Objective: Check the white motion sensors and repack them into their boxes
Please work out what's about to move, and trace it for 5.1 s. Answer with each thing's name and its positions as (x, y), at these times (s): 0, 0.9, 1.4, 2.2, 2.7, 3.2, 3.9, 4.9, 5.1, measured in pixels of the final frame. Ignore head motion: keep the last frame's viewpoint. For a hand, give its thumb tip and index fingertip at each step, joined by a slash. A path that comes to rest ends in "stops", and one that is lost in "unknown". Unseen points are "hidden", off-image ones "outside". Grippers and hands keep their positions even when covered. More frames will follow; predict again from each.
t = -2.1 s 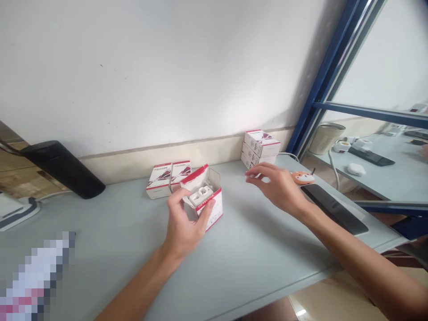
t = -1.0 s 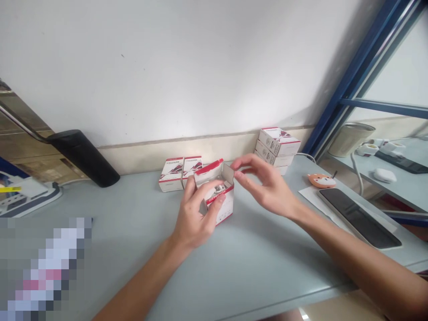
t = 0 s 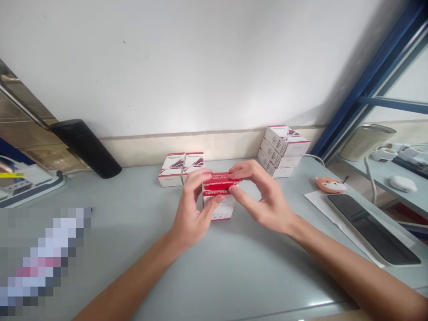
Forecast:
white and red detector box: (218, 196) (214, 191) (172, 160) stops
white and red detector box: (286, 138) (286, 138) (286, 138) (284, 135) (269, 127) (241, 182) (236, 193) (220, 185) (221, 188)
small white mounting bracket: hidden hidden hidden hidden hidden hidden (238, 188) (226, 180) (230, 184)
left hand: (221, 197)/(211, 179) (202, 178)/(198, 176) (149, 159)/(158, 160) (162, 165)/(145, 150) (245, 143)/(238, 138) (236, 196)/(240, 167) (220, 200)/(237, 188) (223, 192)/(229, 165) (224, 196)/(231, 167)
right hand: (234, 187)/(232, 182) (222, 207)/(222, 170) (182, 167)/(175, 154) (265, 134)/(271, 119) (272, 146)/(280, 133) (236, 188)/(234, 159) (245, 178)/(261, 188) (230, 191)/(229, 177) (228, 193)/(228, 180)

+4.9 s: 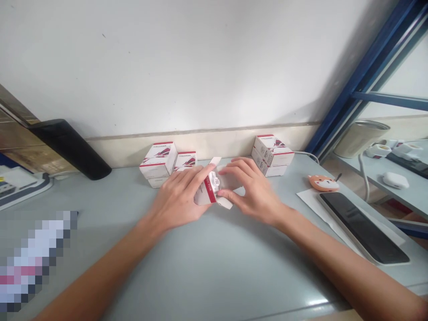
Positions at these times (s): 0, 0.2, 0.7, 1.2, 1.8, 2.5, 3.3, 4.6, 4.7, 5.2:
white and red detector box: (207, 187) (209, 190) (205, 188) (203, 192) (197, 184) (204, 191) (199, 170) (214, 163) stops
white motion sensor: hidden hidden hidden hidden hidden hidden (258, 161) (218, 189) (216, 193) (219, 194)
clear plastic bag: hidden hidden hidden hidden hidden hidden (262, 157) (221, 183) (218, 187) (221, 188)
small white mounting bracket: (215, 181) (219, 185) (229, 182) (240, 179) stops
left hand: (212, 194)/(216, 166) (214, 197)/(219, 168) (199, 189)/(212, 166) (204, 195)/(214, 172) (204, 194)/(202, 164) (201, 193)/(215, 172) (212, 183)/(200, 145) (207, 181)/(225, 186) (208, 183)/(225, 187) (208, 179)/(217, 174)
right hand: (219, 193)/(217, 178) (216, 195)/(217, 181) (245, 180)/(240, 176) (212, 213)/(210, 205) (230, 176)/(236, 178) (219, 193)/(217, 190) (287, 134)/(280, 140) (233, 173)/(230, 165) (230, 177)/(228, 172) (237, 164)/(237, 171)

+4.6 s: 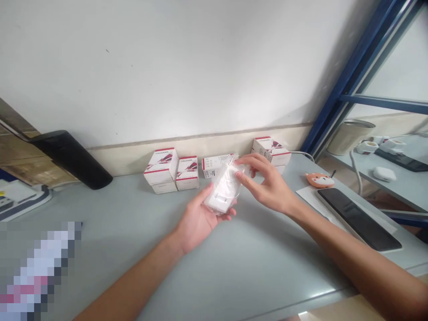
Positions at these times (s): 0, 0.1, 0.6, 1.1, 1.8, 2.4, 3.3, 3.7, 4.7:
white motion sensor: (223, 191) (222, 195) (225, 196) (243, 229) (208, 199) (211, 198) (211, 200) (211, 197) (242, 221)
clear plastic bag: (225, 185) (224, 189) (226, 190) (239, 186) (218, 158) (220, 155) hidden hidden hidden
left hand: (212, 184)/(230, 188) (214, 186)/(229, 189) (214, 182)/(220, 177) (247, 207)/(242, 193) (210, 181)/(214, 175) (203, 184)/(216, 177) (206, 182)/(221, 184) (206, 189)/(219, 182) (235, 211)/(254, 200)
right hand: (237, 175)/(234, 168) (235, 179)/(232, 174) (240, 167)/(240, 173) (245, 173)/(246, 174) (227, 151)/(230, 152) (238, 158)/(233, 147) unknown

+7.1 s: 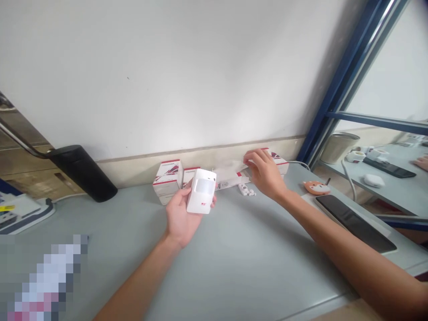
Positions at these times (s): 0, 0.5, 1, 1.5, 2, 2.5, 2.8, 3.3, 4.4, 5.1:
white motion sensor: (201, 191) (218, 201) (217, 202) (210, 195) (212, 197) (213, 200) (211, 200) (219, 190) (220, 193) (205, 185)
clear plastic bag: (229, 169) (242, 182) (243, 183) (232, 176) (232, 177) (227, 171) (217, 171) (216, 174) (220, 188) (208, 185)
left hand: (195, 188)/(204, 175) (210, 195)/(226, 191) (211, 194)/(227, 191) (203, 190)/(217, 182) (208, 192)/(217, 181) (209, 189)/(214, 187) (209, 186)/(212, 189) (217, 194)/(217, 188) (228, 213)/(224, 200) (207, 183)/(205, 172)
right hand: (251, 161)/(243, 164) (255, 170)/(247, 171) (255, 169)/(248, 173) (243, 172)/(241, 171) (231, 184)/(231, 186) (226, 195)/(221, 196) (229, 188)/(229, 183) (221, 197)/(221, 188) (227, 214)/(229, 208) (230, 183)/(228, 180)

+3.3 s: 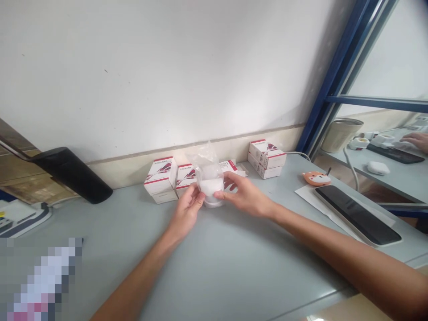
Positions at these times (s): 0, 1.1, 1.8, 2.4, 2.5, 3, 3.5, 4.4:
white motion sensor: (212, 186) (215, 190) (197, 182) (207, 178) (208, 177) (211, 186) (209, 177) (240, 157)
clear plastic bag: (209, 170) (215, 184) (200, 182) (210, 177) (211, 176) (212, 184) (209, 175) (240, 155)
left hand: (210, 191)/(211, 185) (222, 209)/(219, 197) (198, 180)/(197, 168) (213, 191)/(182, 161) (210, 191)/(188, 164) (199, 182)/(199, 181) (196, 182)/(199, 187) (232, 142)/(232, 150)
right hand: (214, 194)/(215, 184) (223, 211)/(224, 204) (223, 179)/(221, 176) (227, 173)/(233, 175) (229, 171)/(235, 174) (230, 172)/(232, 180) (223, 181)/(230, 188) (230, 175)/(241, 133)

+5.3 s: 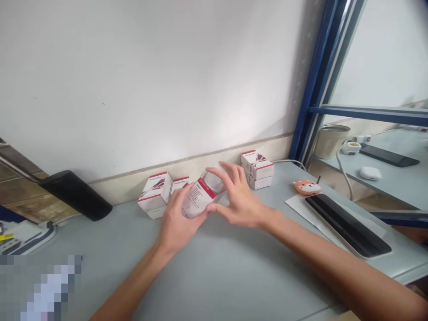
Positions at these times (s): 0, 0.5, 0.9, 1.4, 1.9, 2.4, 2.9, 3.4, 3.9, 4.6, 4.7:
white and red detector box: (199, 196) (193, 208) (195, 227) (201, 227) (200, 228) (198, 227) (200, 189) (176, 186) (175, 187) (185, 185) (193, 189)
left hand: (206, 208)/(196, 185) (208, 219)/(183, 193) (203, 224)/(191, 209) (209, 231)/(195, 218) (196, 220)/(194, 206) (179, 211)/(183, 209) (144, 199)/(139, 193) (144, 198)/(152, 194) (147, 200)/(143, 192) (192, 202)/(189, 189) (193, 206)/(187, 190)
right hand: (206, 207)/(209, 170) (201, 208)/(209, 183) (205, 211)/(197, 189) (204, 214)/(206, 189) (203, 210)/(203, 211) (198, 229)/(194, 202) (202, 203)/(202, 184) (170, 201)/(165, 192) (227, 195)/(228, 189) (224, 198)/(221, 184) (218, 196)/(218, 174)

